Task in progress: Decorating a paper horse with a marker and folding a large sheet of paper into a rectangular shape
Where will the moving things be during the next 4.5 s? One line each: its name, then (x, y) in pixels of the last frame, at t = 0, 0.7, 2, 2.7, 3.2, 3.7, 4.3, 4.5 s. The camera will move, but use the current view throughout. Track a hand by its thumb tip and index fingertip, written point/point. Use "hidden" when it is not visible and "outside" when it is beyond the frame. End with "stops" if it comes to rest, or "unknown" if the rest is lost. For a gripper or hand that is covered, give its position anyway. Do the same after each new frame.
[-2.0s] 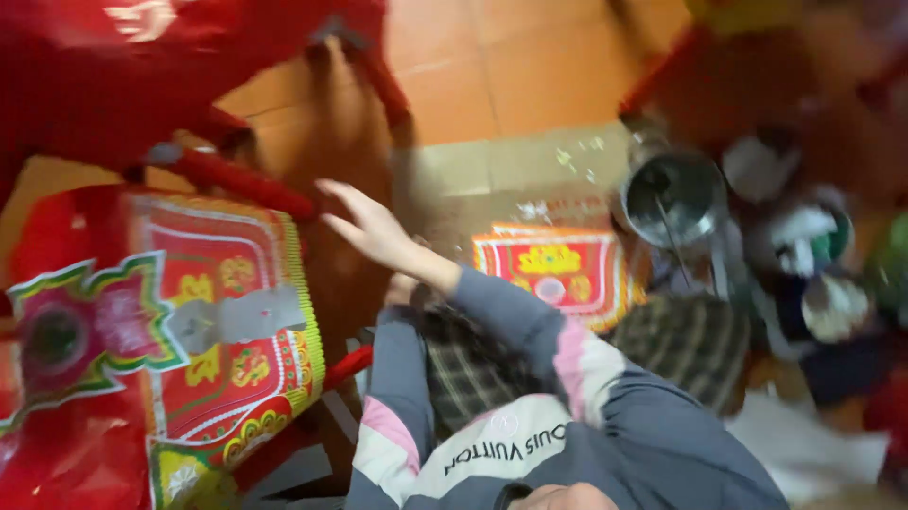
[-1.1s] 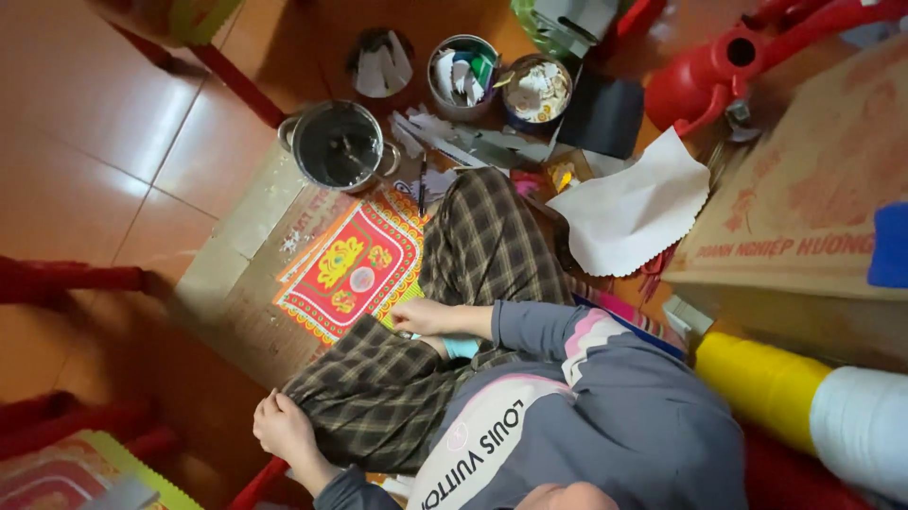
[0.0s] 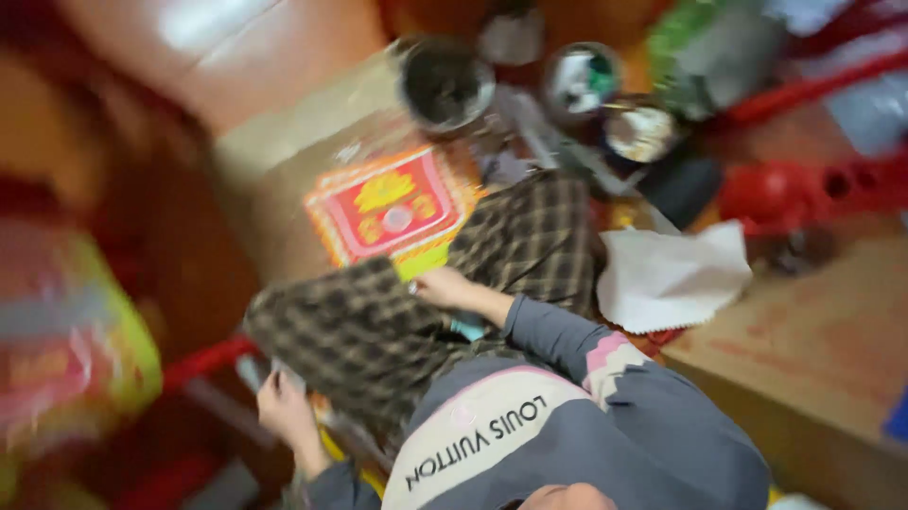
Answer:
stack of red-and-white paper sheets: hidden outside outside outside outside (110, 481) (316, 251) (315, 252)
left hand: (283, 379)/(279, 371) (324, 499)/(318, 497) outside outside outside outside (324, 327)/(296, 305) (325, 306)/(310, 289)
right hand: (419, 292)/(420, 289) (412, 285)/(409, 283) (392, 316)/(389, 311) (397, 294)/(407, 292) (406, 372)/(403, 376) (325, 349)/(280, 332) (372, 225)/(369, 191) (361, 251)/(358, 241)

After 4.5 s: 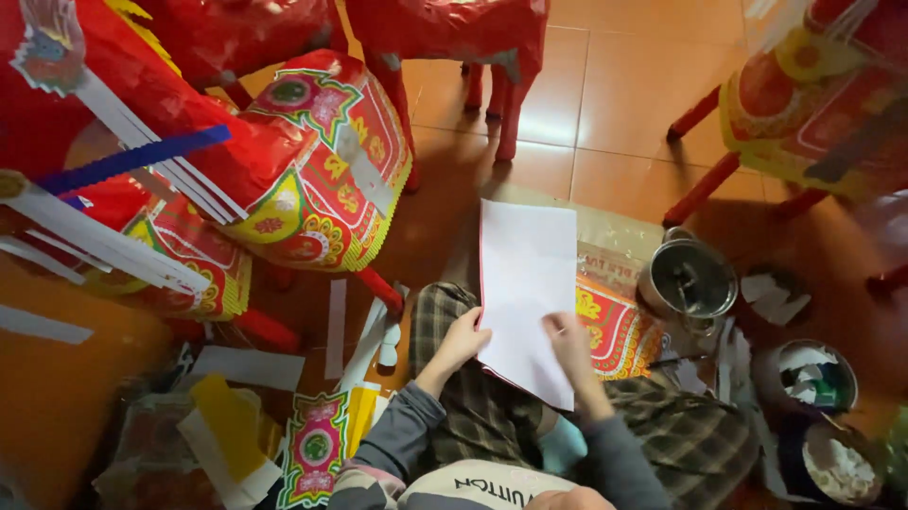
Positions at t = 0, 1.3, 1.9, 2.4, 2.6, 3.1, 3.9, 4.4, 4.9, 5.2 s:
stack of red-and-white paper sheets: (528, 295) (540, 266) (517, 283) (503, 271) (517, 269) (553, 310) (708, 329) (462, 398) (286, 446) (204, 469)
large red-and-white paper sheet: hidden hidden (567, 257) (602, 290) (559, 366) (518, 424) (523, 316) (549, 289) (526, 352) (526, 352)
left hand: (494, 331)/(493, 312) (494, 311)/(498, 320) (517, 284)/(500, 275) (483, 303)/(468, 266) (465, 362)/(454, 326) (434, 368)/(447, 317) (429, 325)/(444, 296) (450, 310)/(456, 283) (414, 404)/(417, 380) outside
right hand: (543, 324)/(547, 316) (499, 352)/(500, 347) (584, 349)/(589, 348) (661, 377)/(660, 365) (585, 342)/(594, 315) (625, 326)/(609, 278) (774, 311)/(793, 314) unknown

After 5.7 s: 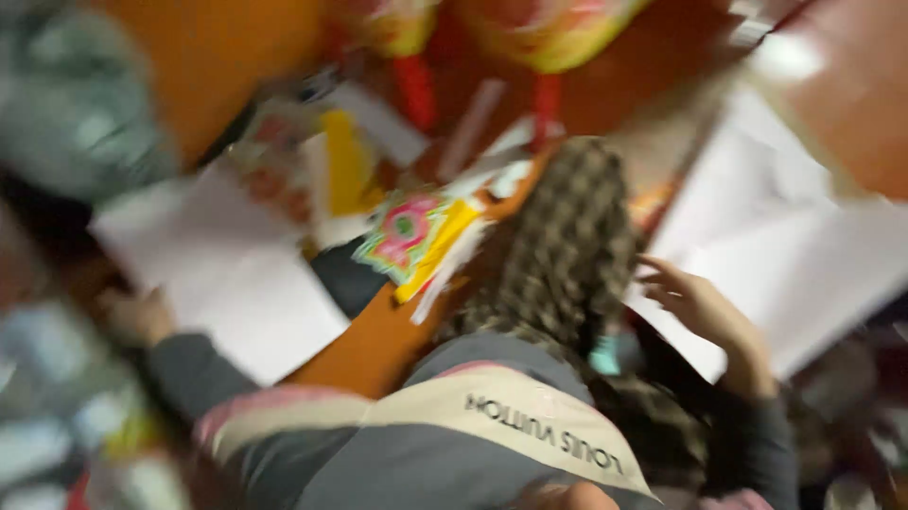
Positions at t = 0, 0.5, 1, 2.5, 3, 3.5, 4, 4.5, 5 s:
large red-and-white paper sheet: (773, 248) (841, 268) outside (846, 209) (809, 205) outside outside (762, 164) (766, 152)
left hand: (204, 298)/(192, 299) (603, 193)/(611, 190) (716, 91)/(749, 46) (763, 46)/(751, 29) (683, 31)/(672, 17) outside (649, 39)/(661, 27) (578, 148)/(569, 143) (583, 148)/(570, 146)
right hand: (650, 292)/(638, 260) (786, 353)/(812, 356) (737, 323)/(762, 298) (795, 348)/(770, 353) (721, 319)/(720, 327) outside outside (734, 305)/(741, 316) (747, 294)/(768, 286)

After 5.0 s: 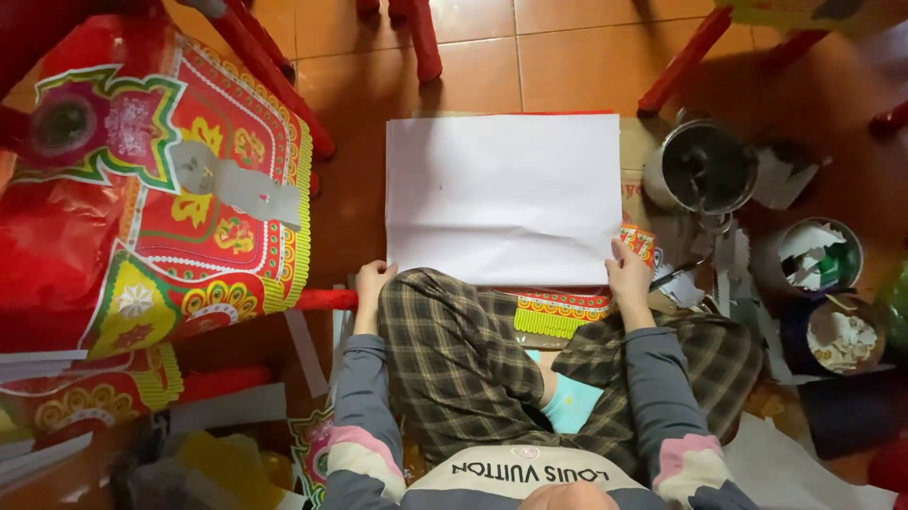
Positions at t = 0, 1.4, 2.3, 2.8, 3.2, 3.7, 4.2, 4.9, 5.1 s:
large red-and-white paper sheet: (504, 200) (500, 194) (502, 192) (501, 192) (509, 182) (507, 192) (498, 201) stops
left hand: (400, 266)/(391, 269) (448, 259)/(441, 226) (446, 256)/(442, 226) (449, 255)/(444, 223) (446, 255)/(442, 226) (437, 260)/(432, 232) (407, 222)/(379, 202) (391, 185)/(388, 197) (378, 169)/(378, 180)
right hand: (608, 260)/(615, 240) (604, 257)/(610, 235) (614, 250)/(617, 231) (567, 240)/(578, 223) (444, 245)/(437, 222) (583, 248)/(585, 227) (610, 193)/(617, 189) (609, 181)/(609, 188) (623, 162)/(622, 174)

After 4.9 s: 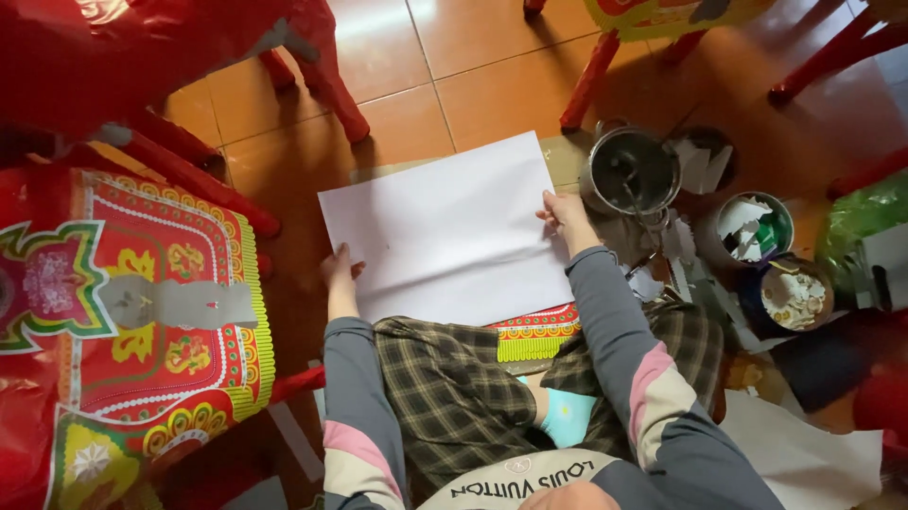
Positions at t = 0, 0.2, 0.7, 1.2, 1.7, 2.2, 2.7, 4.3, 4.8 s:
left hand: (340, 243)/(341, 254) (324, 232)/(326, 242) (357, 283)/(355, 283) (354, 282)/(354, 294) (354, 276)/(351, 291) (355, 277)/(342, 278) (394, 289)/(386, 263) stops
right hand: (546, 194)/(549, 199) (553, 176)/(555, 186) (569, 238)/(574, 242) (558, 243)/(566, 255) (553, 236)/(567, 247) (552, 233)/(568, 245) (555, 232)/(570, 242) (476, 280)/(471, 274) (428, 325)/(424, 295)

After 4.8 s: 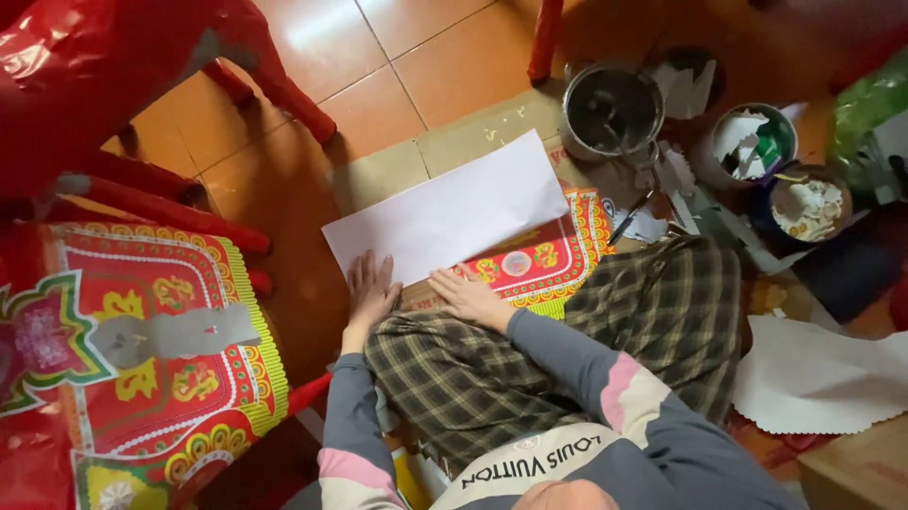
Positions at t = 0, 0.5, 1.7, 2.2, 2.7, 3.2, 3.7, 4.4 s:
large red-and-white paper sheet: (445, 213) (443, 219) (451, 224) (451, 224) (451, 224) (450, 222) (449, 225) (466, 247)
left hand: (402, 286)/(390, 260) (384, 292)/(372, 268) (519, 308)/(515, 269) (526, 294)/(518, 273) (482, 289)/(475, 266) (464, 288)/(461, 247) (465, 278)/(462, 247) (415, 290)/(416, 283)
right hand: (438, 310)/(428, 281) (544, 247)/(558, 217) (514, 319)/(509, 306) (601, 210)/(596, 208) (615, 204)/(616, 203) (521, 249)/(504, 232) (511, 246)/(491, 230) (578, 243)/(566, 239)

